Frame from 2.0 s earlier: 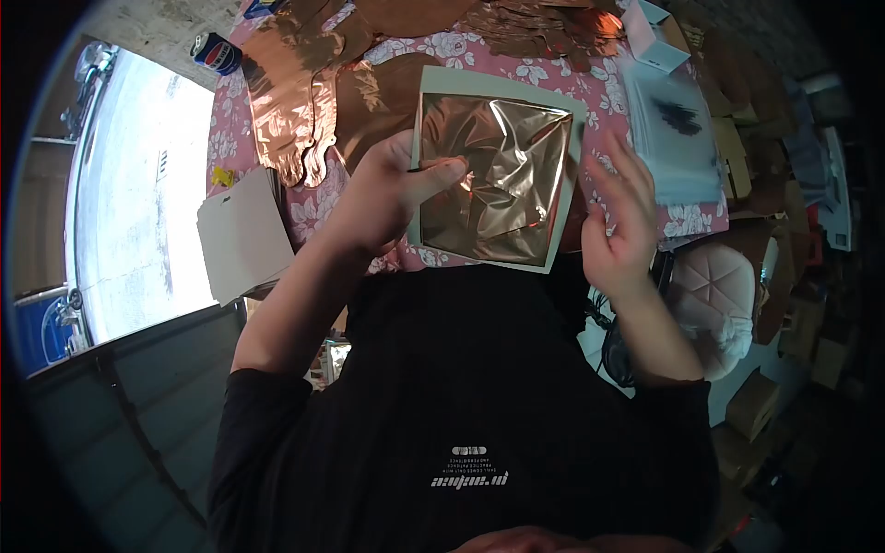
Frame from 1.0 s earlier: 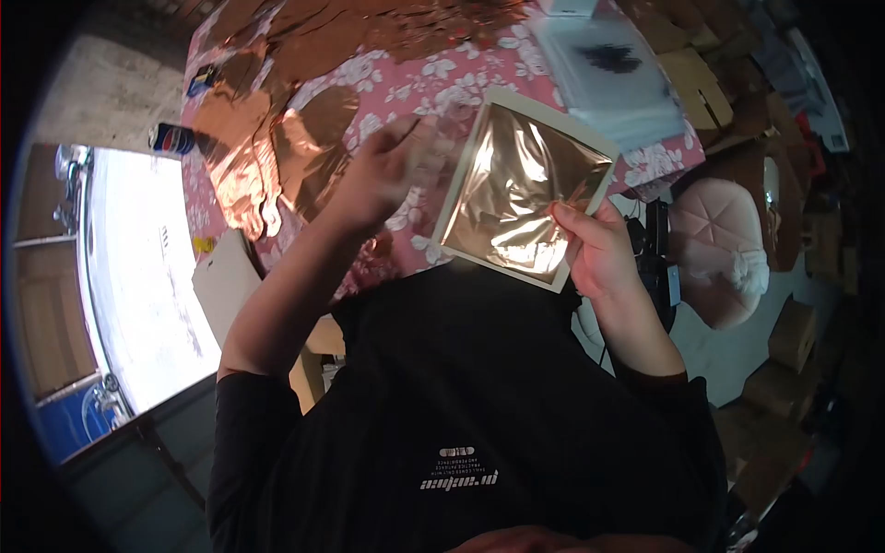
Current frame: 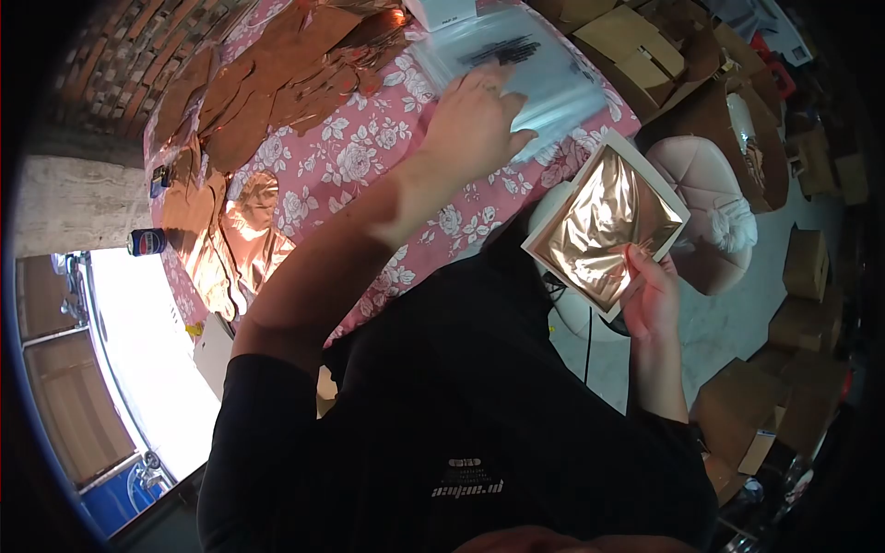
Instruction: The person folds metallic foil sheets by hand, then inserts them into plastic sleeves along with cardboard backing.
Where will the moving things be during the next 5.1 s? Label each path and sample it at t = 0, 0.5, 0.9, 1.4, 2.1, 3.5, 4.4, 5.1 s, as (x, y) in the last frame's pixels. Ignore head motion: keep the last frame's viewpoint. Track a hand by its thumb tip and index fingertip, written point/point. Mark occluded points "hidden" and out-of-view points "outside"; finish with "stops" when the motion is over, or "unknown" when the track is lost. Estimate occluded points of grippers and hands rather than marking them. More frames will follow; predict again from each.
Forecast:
folded copper foil with cardboard backing: (607, 225) (579, 231) (525, 257) (496, 290) (485, 288) (478, 254) (475, 247) (450, 254)
clear plastic sleeve with printed warning: (505, 72) (446, 100) (367, 197) (366, 210) (364, 208) (385, 228) (383, 231) (366, 213)
left hand: (524, 132)/(518, 105) (407, 174)/(408, 155) (394, 265)/(380, 235) (402, 252)/(400, 236) (387, 242)/(386, 240) (399, 274)/(398, 248) (402, 279)/(404, 250) (399, 245)/(398, 216)
right hand: (637, 246)/(640, 225) (614, 252)/(610, 233) (559, 267)/(554, 242) (529, 295)/(524, 279) (519, 287)/(515, 278) (506, 263)/(507, 255) (493, 262)/(494, 253) (464, 266)/(462, 245)

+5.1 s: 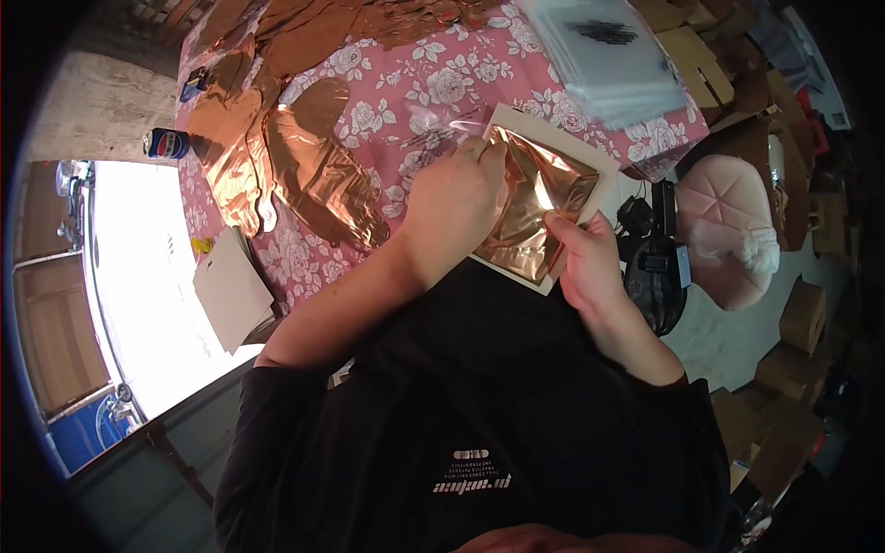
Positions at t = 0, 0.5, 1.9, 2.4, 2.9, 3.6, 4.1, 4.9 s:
folded copper foil with cardboard backing: (539, 199) (540, 194) (479, 149) (475, 152) (474, 155) (462, 159) (452, 157) (438, 151)
clear plastic sleeve with printed warning: (448, 141) (465, 132) (411, 118) (400, 126) (412, 132) (411, 142) (398, 142) (396, 139)
left hand: (494, 175)/(500, 145) (511, 186)/(522, 154) (429, 174)/(435, 143) (427, 190)/(429, 173) (442, 196)/(443, 163) (430, 206)/(433, 203) (419, 205)/(431, 181) (418, 198)/(423, 162)
right hand: (552, 214)/(552, 193) (551, 212)/(552, 185) (514, 178)/(513, 141) (535, 160)/(533, 144) (540, 158)/(526, 141) (538, 158)/(528, 135) (503, 216)/(503, 198) (471, 231)/(468, 202)

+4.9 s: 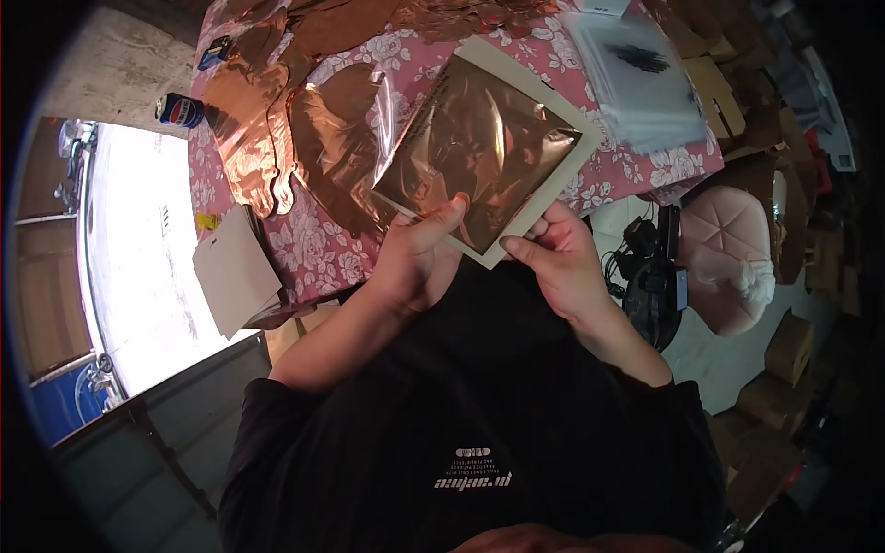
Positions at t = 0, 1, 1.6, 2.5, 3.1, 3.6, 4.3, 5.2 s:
folded copper foil with cardboard backing: (484, 153) (500, 172) (500, 168) (497, 159) (487, 165) (488, 154) (480, 151) (473, 152)
clear plastic sleeve with printed warning: (442, 135) (459, 151) (471, 150) (480, 149) (473, 157) (480, 151) (476, 149) (470, 152)
left hand: (460, 198)/(466, 163) (471, 215)/(469, 210) (468, 214)/(469, 198) (467, 221)/(471, 204) (464, 209)/(467, 177) (444, 202)/(457, 172) (454, 209)/(453, 177) (417, 200)/(420, 172)
right hand: (507, 237)/(507, 209) (585, 183)/(575, 157) (584, 179)/(576, 161) (581, 184)/(574, 174) (545, 211)/(541, 179) (545, 204)/(543, 191) (543, 192)/(540, 185) (527, 210)/(531, 188)

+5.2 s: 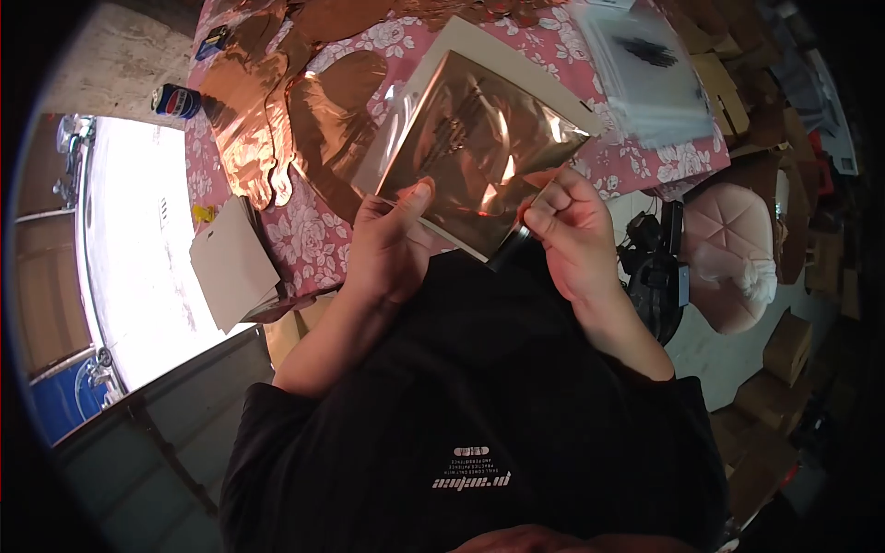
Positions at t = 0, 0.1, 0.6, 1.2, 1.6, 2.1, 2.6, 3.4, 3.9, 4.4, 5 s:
folded copper foil with cardboard backing: (480, 142) (478, 146) (477, 175) (467, 183) (462, 178) (464, 181) (466, 176) (467, 180) (455, 198) (461, 193) (457, 200)
clear plastic sleeve with printed warning: (477, 142) (477, 146) (475, 175) (467, 183) (462, 178) (464, 181) (466, 176) (467, 180) (455, 198) (461, 193) (457, 200)
left hand: (421, 191)/(424, 162) (425, 193)/(430, 164) (369, 151)/(388, 142) (377, 157)/(399, 163) (380, 177)/(393, 182) (366, 166)/(381, 173) (389, 195)/(408, 205) (391, 204)/(399, 211) (376, 180)/(391, 185) (378, 173)/(394, 180) (407, 189)/(404, 178)
right hand: (534, 203)/(539, 180) (525, 214)/(535, 202) (540, 237)/(557, 220) (543, 224)/(542, 219) (526, 240)/(535, 230) (525, 244)/(537, 244) (528, 242)/(530, 219) (546, 221)/(542, 220) (532, 236)/(528, 236) (554, 197)/(543, 199) (560, 190)/(542, 180)

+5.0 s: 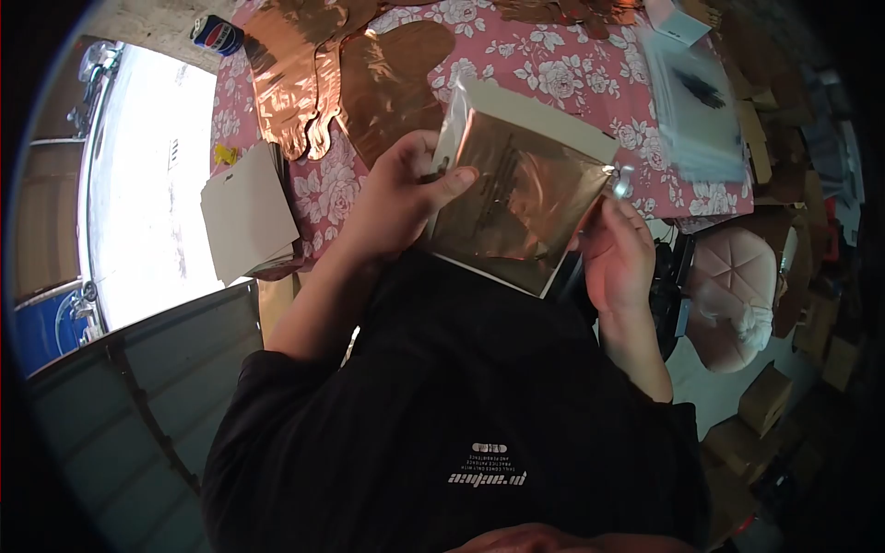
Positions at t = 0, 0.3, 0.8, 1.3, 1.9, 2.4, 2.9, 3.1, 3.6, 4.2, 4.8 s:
folded copper foil with cardboard backing: (516, 189) (517, 183) (538, 125) (540, 110) (546, 121) stops
clear plastic sleeve with printed warning: (516, 189) (520, 183) (538, 125) (540, 110) (546, 121) stops
small dark packet: hidden hidden hidden hidden (697, 96) (621, 176) (607, 169) (617, 172) (622, 164) (623, 185) (610, 174)
left hand: (466, 168)/(462, 156) (471, 167)/(466, 147) (512, 100)/(499, 66) (556, 189)/(557, 144) (595, 172)/(603, 135) (586, 159)/(594, 127) (581, 175)/(594, 135) (588, 195)/(601, 140) (568, 199)/(581, 155) stops
right hand: (611, 202)/(595, 189) (581, 192)/(582, 194) (706, 58)/(709, 52) outside (694, 107)/(690, 89) (631, 194)/(636, 188) (617, 174)/(622, 162) (624, 190)/(625, 160) (642, 178)/(641, 159) (643, 197)/(643, 189) (619, 189)/(622, 165)

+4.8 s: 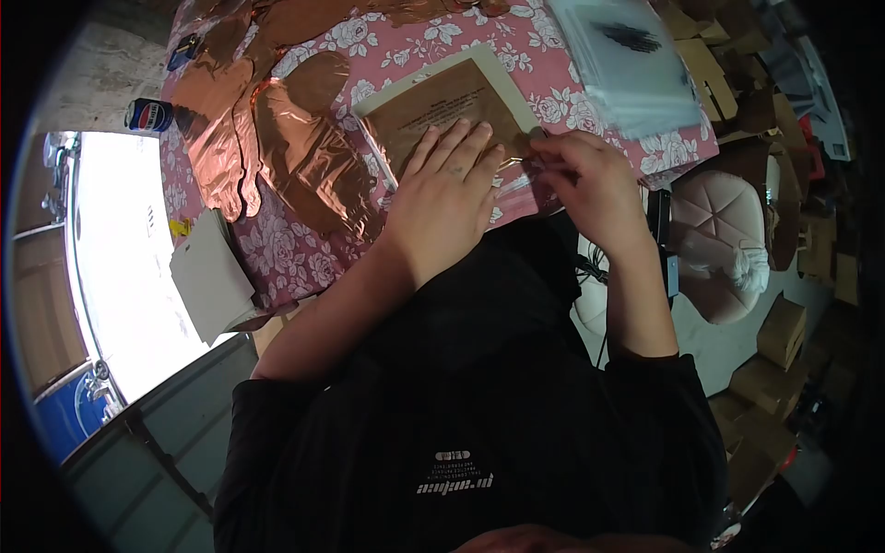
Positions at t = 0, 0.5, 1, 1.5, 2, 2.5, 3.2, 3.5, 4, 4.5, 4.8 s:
folded copper foil with cardboard backing: (448, 124) (451, 125) (488, 158) (515, 190) (481, 194) (477, 256) (482, 276) (479, 274) (458, 269) (509, 234) (477, 250)
clear plastic sleeve with printed warning: (448, 124) (451, 125) (488, 158) (515, 190) (481, 194) (477, 256) (482, 276) (476, 279) (457, 266) (509, 234) (477, 250)
left hand: (491, 189)/(494, 150) (495, 203)/(498, 150) (515, 236)/(519, 196) (528, 129)/(522, 41) (421, 142)/(414, 124) (470, 167)/(486, 149) (459, 206)/(477, 185) (450, 204)/(465, 196) (285, 139)/(273, 134) (355, 333)/(354, 327) (330, 345)/(319, 326)
right hand: (546, 170)/(542, 143) (557, 157)/(565, 136) (529, 228)/(530, 216) (575, 244)/(583, 206) (581, 179)/(581, 137) (514, 212)/(516, 152) (495, 239)/(487, 187) (488, 239)/(478, 195) (511, 246)/(508, 203) (599, 193)/(597, 154) (555, 197)/(550, 158)

